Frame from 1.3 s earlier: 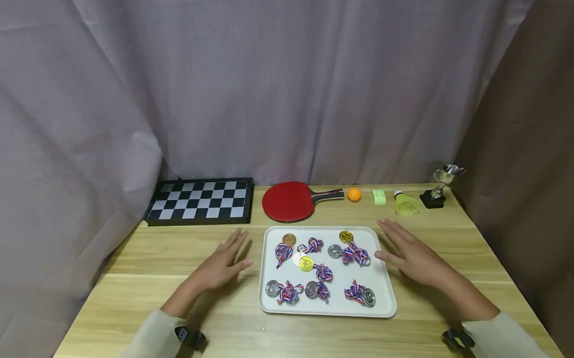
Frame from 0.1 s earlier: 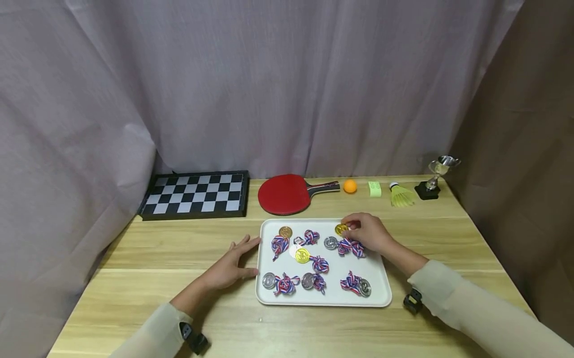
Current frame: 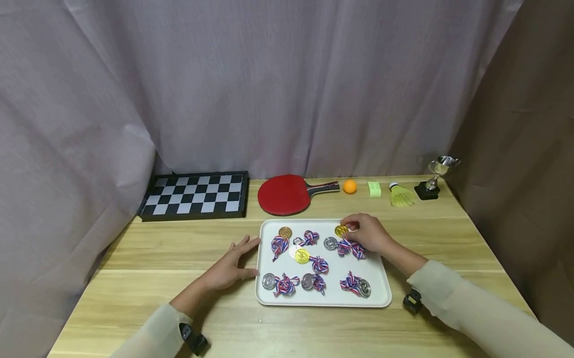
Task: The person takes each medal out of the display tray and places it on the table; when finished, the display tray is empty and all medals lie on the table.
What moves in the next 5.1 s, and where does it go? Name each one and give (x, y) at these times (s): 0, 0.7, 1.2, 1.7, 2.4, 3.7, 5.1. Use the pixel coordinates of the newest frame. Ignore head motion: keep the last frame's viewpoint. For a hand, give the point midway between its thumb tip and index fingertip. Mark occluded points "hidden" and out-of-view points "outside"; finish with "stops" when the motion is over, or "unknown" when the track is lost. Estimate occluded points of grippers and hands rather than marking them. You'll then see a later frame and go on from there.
gold medal with striped ribbon: (343, 231) (347, 228) (369, 217) (388, 218) (384, 221) stops
silver medal with striped ribbon: (333, 244) (333, 244) (333, 244) (333, 244) (333, 244) (332, 244) (368, 225)
right hand: (351, 229) (355, 224) (376, 210) (395, 212) (392, 213) (337, 241) (373, 219)

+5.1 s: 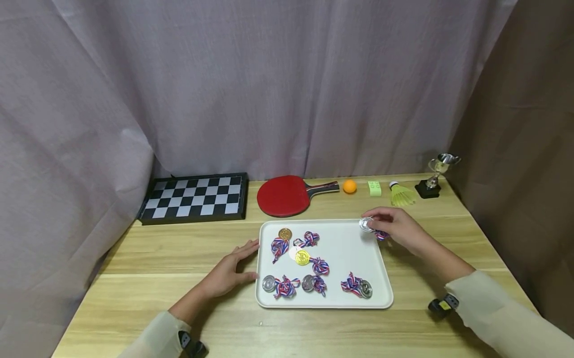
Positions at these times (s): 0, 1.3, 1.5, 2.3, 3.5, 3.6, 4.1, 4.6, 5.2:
silver medal with striped ribbon: (369, 225) (421, 219) stops
silver medal with striped ribbon: (361, 287) (361, 287) (361, 287) (361, 287) (361, 287) (361, 287) (361, 286) (359, 283) (379, 250)
right hand: (373, 219) (426, 215) (427, 215) (426, 212) (366, 267) (363, 275) (361, 285) (359, 280) (384, 245)

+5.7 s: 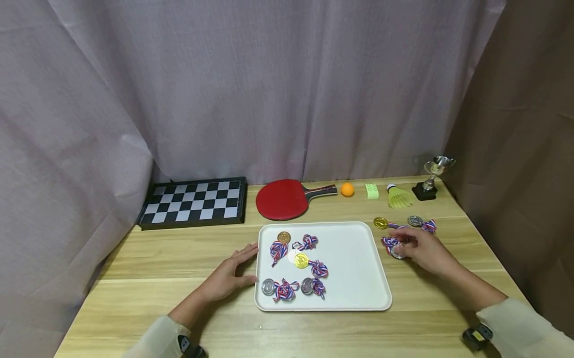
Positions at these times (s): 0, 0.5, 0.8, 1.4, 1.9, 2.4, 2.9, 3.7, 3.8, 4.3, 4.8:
gold medal with striped ribbon: (304, 262) (304, 262) (304, 262) (304, 262) (304, 262) (302, 261) (302, 263) (320, 251) (325, 249) (373, 241) (444, 219)
right hand: (398, 241) (397, 247) (399, 243) (365, 248) (325, 258) (313, 261) (312, 262) (327, 250) (332, 248) (379, 237) (447, 215)

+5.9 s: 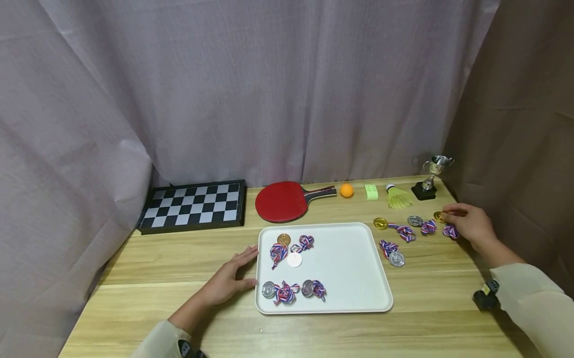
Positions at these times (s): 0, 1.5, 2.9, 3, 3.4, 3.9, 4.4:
silver medal with striped ribbon: (311, 288) (311, 288) (311, 288) (309, 288) (309, 287) (309, 279) (342, 262)
right hand: (450, 211) (389, 229) (316, 279) (316, 280) (318, 283) (321, 277) (351, 261)

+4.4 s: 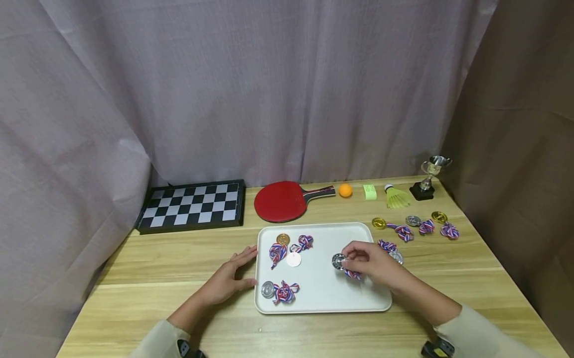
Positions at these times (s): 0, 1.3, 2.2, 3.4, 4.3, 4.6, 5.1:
silver medal with striped ribbon: (341, 262) (414, 250) stops
right hand: (350, 261) (421, 247) (422, 245) (329, 256) (302, 257) stops

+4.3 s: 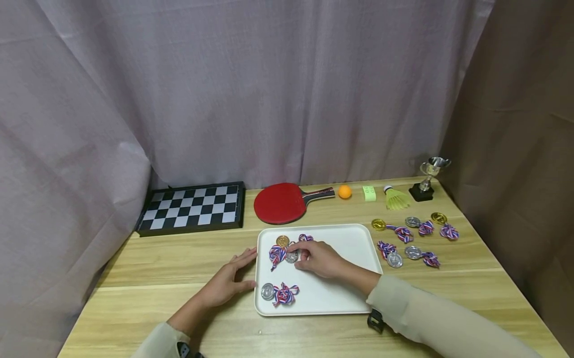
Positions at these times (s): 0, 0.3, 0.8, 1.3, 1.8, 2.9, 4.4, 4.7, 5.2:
silver medal with striped ribbon: (292, 257) (294, 259) (299, 261) (301, 260) (302, 262) (356, 249) (447, 253) stops
right hand: (302, 258) (303, 261) (306, 260) (307, 260) (309, 261) (364, 244) (459, 248) stops

